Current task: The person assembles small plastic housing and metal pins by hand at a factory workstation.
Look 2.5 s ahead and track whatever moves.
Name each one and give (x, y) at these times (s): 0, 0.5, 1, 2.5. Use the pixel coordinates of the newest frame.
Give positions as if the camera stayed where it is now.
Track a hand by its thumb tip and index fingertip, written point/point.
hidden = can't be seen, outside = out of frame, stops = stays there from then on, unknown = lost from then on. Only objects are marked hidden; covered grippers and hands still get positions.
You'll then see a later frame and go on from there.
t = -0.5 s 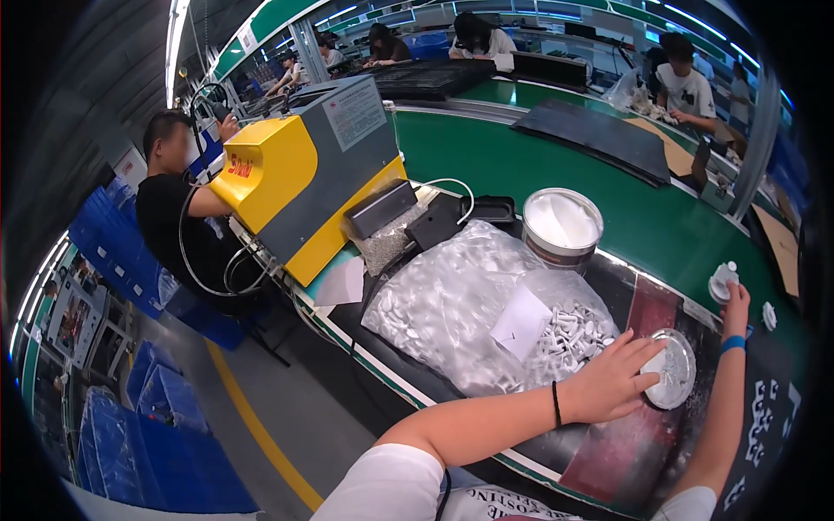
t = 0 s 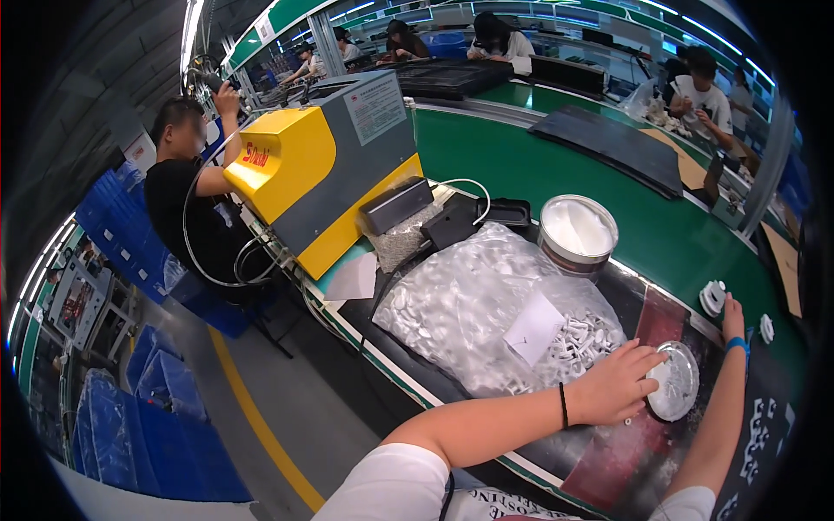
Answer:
left hand: (639, 405)/(652, 386) (617, 364)/(620, 349) (605, 353)/(605, 322) (596, 348)/(608, 323)
right hand: (729, 295)/(728, 301) (743, 350)/(741, 342) (736, 359)/(735, 353) (738, 358)/(736, 352)

